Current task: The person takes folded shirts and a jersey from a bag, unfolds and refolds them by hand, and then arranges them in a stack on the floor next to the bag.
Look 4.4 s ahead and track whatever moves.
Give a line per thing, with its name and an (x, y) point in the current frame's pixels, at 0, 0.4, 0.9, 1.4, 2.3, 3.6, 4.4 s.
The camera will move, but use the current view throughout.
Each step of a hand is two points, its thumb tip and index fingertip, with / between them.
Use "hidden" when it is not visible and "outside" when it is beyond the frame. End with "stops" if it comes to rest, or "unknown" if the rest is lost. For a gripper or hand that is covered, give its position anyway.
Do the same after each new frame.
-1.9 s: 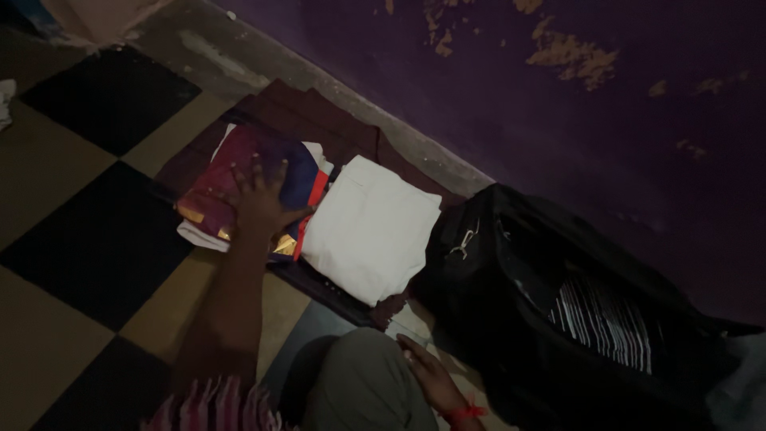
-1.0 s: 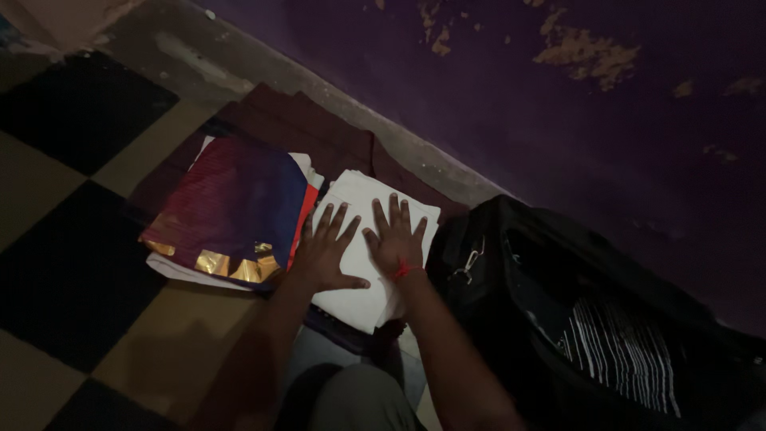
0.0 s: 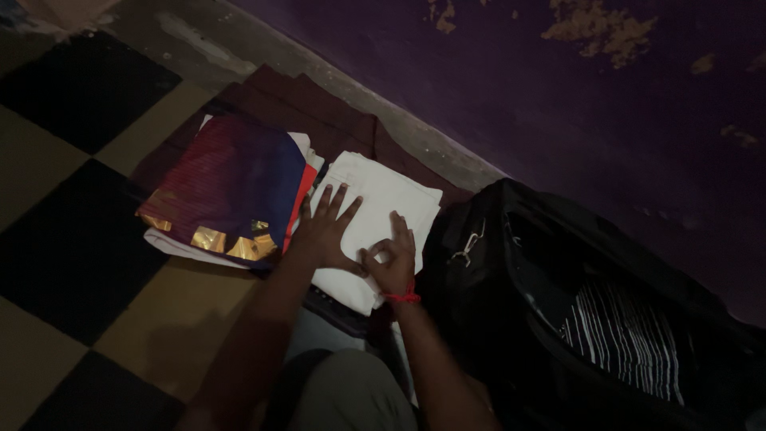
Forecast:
left hand: (361, 277)/(358, 198) (361, 275)/(359, 197) (358, 257)/(340, 186) (365, 273)/(337, 189) (363, 273)/(338, 189) (262, 188)/(224, 151) (265, 191)/(218, 165)
right hand: (362, 255)/(372, 246) (359, 258)/(374, 241) (351, 245)/(366, 205) (359, 195)/(390, 168) (346, 215)/(362, 179) (255, 193)/(249, 149) (221, 175)/(214, 149)

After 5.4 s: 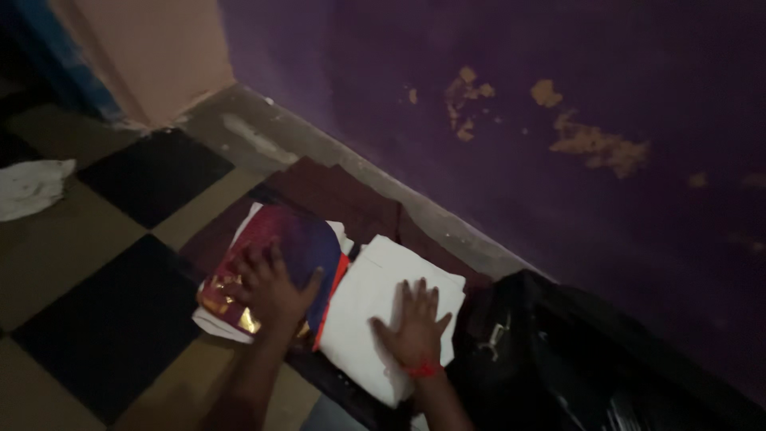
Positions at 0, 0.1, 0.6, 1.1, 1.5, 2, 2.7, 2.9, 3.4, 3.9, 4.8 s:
black duffel bag: (580, 365) (580, 365) (580, 365) (580, 365) (580, 365) (580, 365) (580, 365) (580, 365) (580, 365) outside outside
left hand: (326, 269)/(283, 233) (368, 273)/(345, 244) (408, 311)/(401, 259) (407, 313)/(405, 262) (410, 316)/(406, 264) (408, 316)/(406, 265) (537, 375)/(529, 342) outside outside outside outside
right hand: (371, 320)/(408, 278) (368, 354)/(407, 290) (393, 392)/(424, 302) (392, 393)/(423, 301) (395, 398)/(424, 305) (396, 398)/(425, 305) outside outside outside outside outside

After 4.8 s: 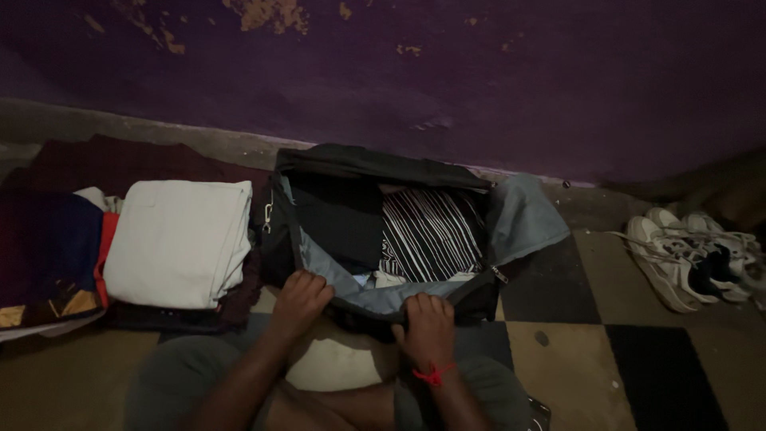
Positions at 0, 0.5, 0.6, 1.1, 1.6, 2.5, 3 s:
right hand: (396, 328)/(408, 306) (401, 284)/(414, 275) (403, 243)/(408, 237) (387, 251)/(391, 253) (380, 250)/(379, 258) (362, 233)/(374, 239) (356, 243)/(373, 235)

